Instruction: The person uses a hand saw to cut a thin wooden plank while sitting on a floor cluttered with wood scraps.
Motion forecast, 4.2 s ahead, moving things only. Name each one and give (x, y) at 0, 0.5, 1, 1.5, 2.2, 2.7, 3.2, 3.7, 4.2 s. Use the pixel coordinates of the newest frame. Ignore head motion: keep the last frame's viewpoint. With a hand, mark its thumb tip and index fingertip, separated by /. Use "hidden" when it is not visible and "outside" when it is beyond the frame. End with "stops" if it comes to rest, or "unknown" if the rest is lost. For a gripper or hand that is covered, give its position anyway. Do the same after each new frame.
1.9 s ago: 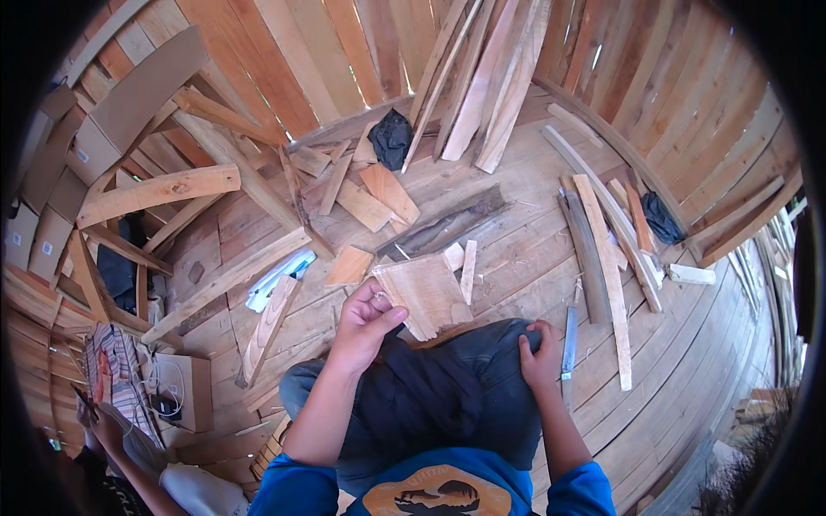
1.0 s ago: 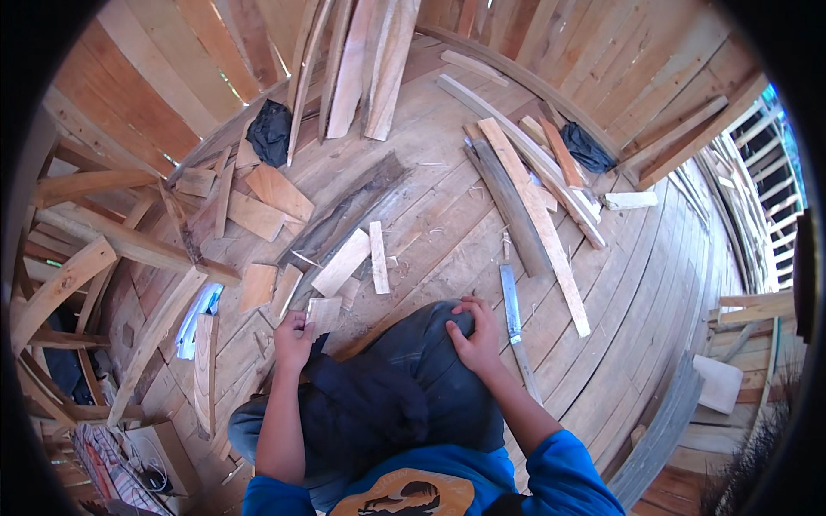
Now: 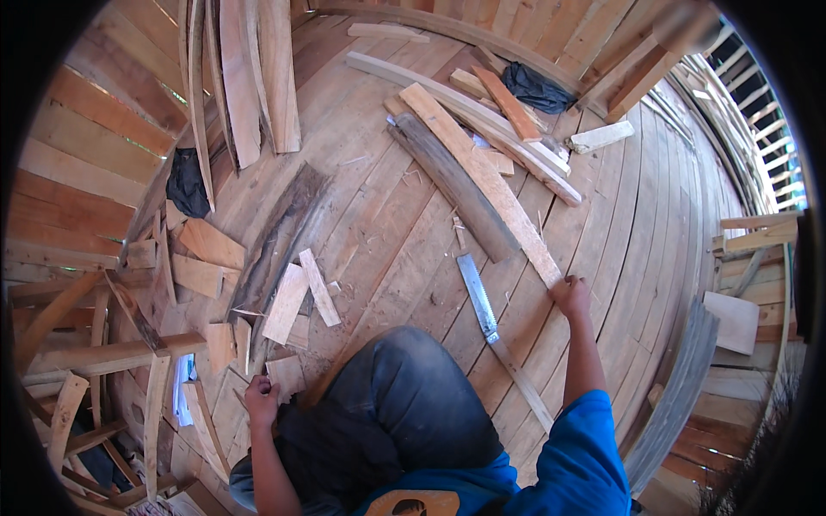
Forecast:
long thin wooden plank: (487, 178) (486, 181) (478, 220) (291, 364) (158, 505) (164, 503) (179, 502) (188, 501) (184, 509)
hand saw: (488, 326) (488, 326) (488, 326) (488, 326) (488, 326) (493, 307) (439, 249) (228, 399) (230, 408)
left hand: (277, 387)/(269, 383) (282, 385)/(270, 377) (291, 380)/(274, 367) (316, 475)/(249, 455) outside outside outside outside outside
right hand: (553, 292)/(567, 281) (550, 297)/(558, 291) (522, 313)/(516, 303) (306, 436)/(303, 413) (383, 405)/(390, 390) (509, 356)/(522, 342) (444, 342)/(449, 320) (304, 429)/(295, 411) (310, 439)/(309, 423)

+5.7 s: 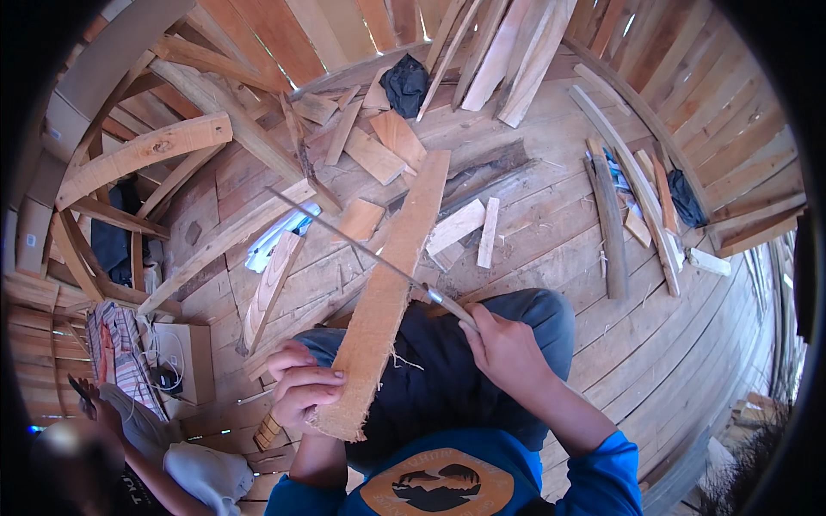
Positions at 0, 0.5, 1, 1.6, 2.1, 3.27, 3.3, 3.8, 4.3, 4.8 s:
long thin wooden plank: (391, 284) (379, 289) (315, 280) (328, 285) (350, 291) (371, 314) (367, 313) (347, 316) (329, 319) (319, 340)
hand saw: (394, 268) (433, 241) (408, 240) (381, 246) (364, 282) (405, 276) (392, 290) (401, 262) (376, 272) (406, 293)
left hand: (341, 406)/(331, 394) (312, 414)/(308, 402) (240, 371)/(161, 349) (271, 376)/(241, 369) outside/(255, 430) (232, 490)/(324, 450) (230, 488)/(320, 449) unknown
right hand: (466, 326)/(474, 319) (478, 302)/(486, 299) (458, 311)/(465, 302) (452, 321)/(453, 306) (448, 330)/(456, 336) (466, 338)/(473, 358) (463, 341)/(471, 361) (449, 308)/(455, 328) (431, 319)/(436, 328) (484, 367)/(487, 378)

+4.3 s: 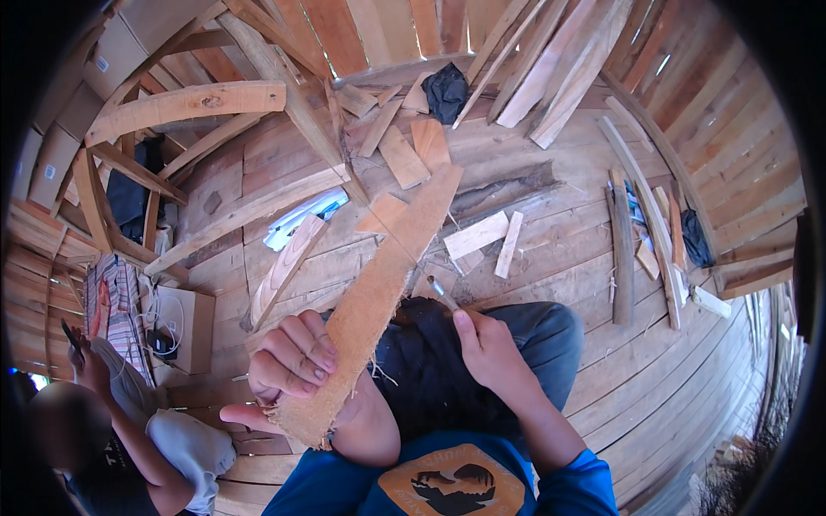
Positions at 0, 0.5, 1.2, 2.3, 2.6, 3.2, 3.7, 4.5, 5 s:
long thin wooden plank: (379, 286) (375, 302) (551, 394) (530, 386) (520, 374) (492, 353) (497, 363) (484, 359) (473, 354)
hand saw: (410, 258) (439, 280) (514, 307) (517, 324) (513, 323) (502, 304) (463, 317) (526, 305) (522, 304)
left hand: (217, 417)/(309, 397) (135, 464)/(208, 451) outside/(410, 504) outside outside outside/(332, 491) (326, 509)/(343, 482) outside/(334, 473) outside/(325, 469)
right hand: (458, 311)/(457, 323) (505, 361)/(502, 375) (555, 381)/(545, 399) (548, 392)/(538, 413) (545, 389)/(535, 415) (541, 369)/(535, 396) (522, 387)/(516, 409) (545, 358)/(542, 382) (538, 357)/(537, 382)

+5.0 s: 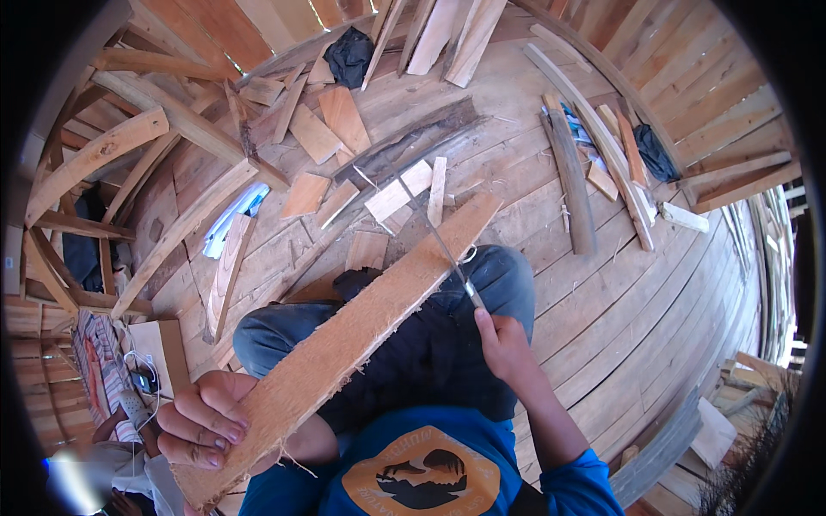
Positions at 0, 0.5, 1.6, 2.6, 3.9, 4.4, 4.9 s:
long thin wooden plank: (357, 328) (364, 332) (342, 334) (362, 360) (391, 370) (385, 356) (378, 356)
hand saw: (448, 254) (468, 238) (391, 272) (338, 326) (417, 275) (414, 265) (372, 286)
left hand: outside/(220, 464) outside/(232, 477) outside/(221, 450) outside/(259, 489) outside outside/(268, 505) outside/(261, 497)
right hand: (476, 310)/(486, 335) (495, 291)/(502, 318) (448, 337)/(458, 351) (431, 377)/(440, 374) (470, 349)/(479, 362) (468, 336)/(478, 354) (446, 358)/(462, 367)

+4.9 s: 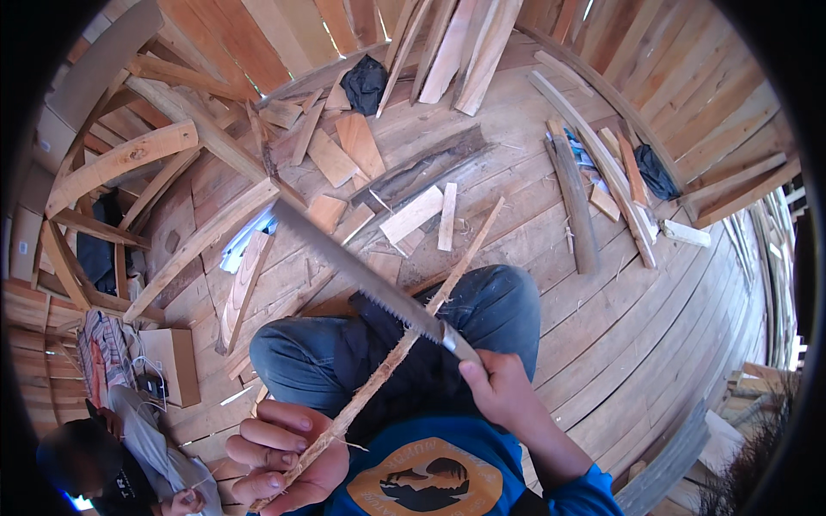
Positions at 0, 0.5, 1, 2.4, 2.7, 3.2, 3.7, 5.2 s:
long thin wooden plank: (401, 348) (411, 339) (415, 330) (412, 319) (411, 318) (407, 323) (405, 311) (397, 321)
hand saw: (390, 297) (375, 331) (357, 344) (430, 274) (438, 271) (400, 312) (429, 268) (333, 346)
left hand: outside/(282, 479) outside/(291, 485) outside/(295, 486) outside/(281, 475) (262, 515)/(281, 472) (256, 513)/(275, 469) (256, 511)/(274, 467) (243, 504)/(258, 460)
right hand: (459, 363)/(472, 375) (453, 381)/(468, 388) (451, 387)/(467, 387) (478, 334)/(485, 353) (478, 335)/(483, 360) (464, 361)/(473, 364) (481, 340)/(492, 364) (426, 390)/(452, 377)

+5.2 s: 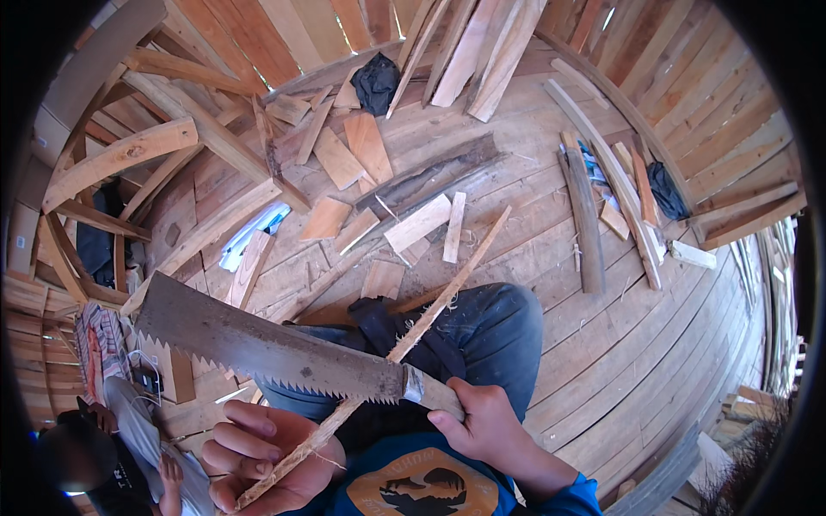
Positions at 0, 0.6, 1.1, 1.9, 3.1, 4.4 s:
long thin wooden plank: (395, 356) (399, 361) (411, 364) (398, 363) (386, 359) (390, 351)
hand saw: (329, 368) (432, 281) (432, 288) (398, 312) (402, 313) (386, 314)
left hand: outside/(253, 489) outside/(263, 495) outside/(279, 509) outside/(258, 491) outside/(252, 478) outside/(248, 475)
right hand: (422, 417)/(449, 403) (484, 354)/(499, 367) (491, 347)/(511, 359) (457, 378)/(474, 383) (472, 361)/(501, 362) (459, 377)/(483, 383)

